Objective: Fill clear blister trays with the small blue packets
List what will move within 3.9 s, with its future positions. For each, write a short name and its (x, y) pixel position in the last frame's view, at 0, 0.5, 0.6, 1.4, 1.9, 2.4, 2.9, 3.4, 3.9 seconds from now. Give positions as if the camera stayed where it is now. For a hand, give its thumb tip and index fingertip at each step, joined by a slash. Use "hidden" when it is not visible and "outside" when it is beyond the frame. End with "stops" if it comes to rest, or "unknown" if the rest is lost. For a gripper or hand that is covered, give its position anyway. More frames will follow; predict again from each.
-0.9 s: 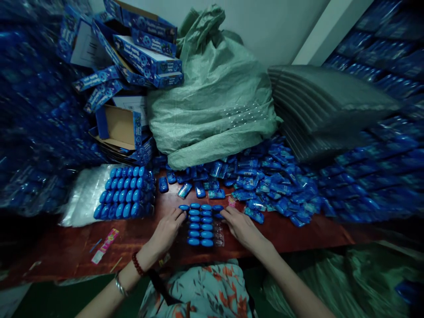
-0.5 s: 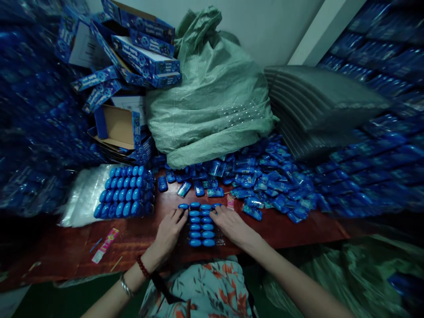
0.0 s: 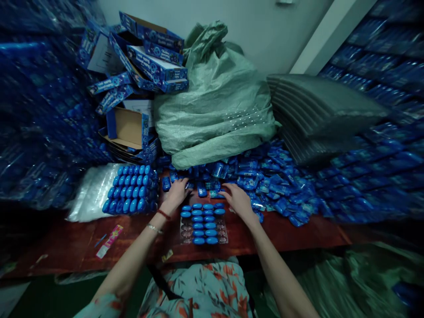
small blue packet: (187, 187) (166, 214) (170, 227) (183, 220) stops
small blue packet: (217, 194) (240, 205) (236, 221) (226, 221) (220, 222) stops
small blue packet: (202, 190) (202, 190) (202, 190) (202, 190) (202, 190) (186, 206) (165, 228) (174, 227) (183, 225)
small blue packet: (213, 185) (213, 185) (213, 185) (213, 185) (213, 185) (221, 190) (227, 230) hidden hidden
left hand: (188, 188)/(189, 180) (167, 217)/(168, 210) (169, 229)/(169, 223) (179, 228)/(190, 216) (192, 197)/(197, 194) (197, 187)/(198, 185) (161, 236)/(159, 226) (177, 238)/(188, 228) (175, 236)/(189, 224)
right hand: (222, 193)/(221, 188) (243, 209)/(238, 204) (243, 221)/(236, 214) (219, 227)/(216, 227) (225, 205)/(220, 202) (228, 195)/(223, 186) (233, 237)/(229, 230) (232, 236)/(220, 234) (224, 233)/(217, 231)

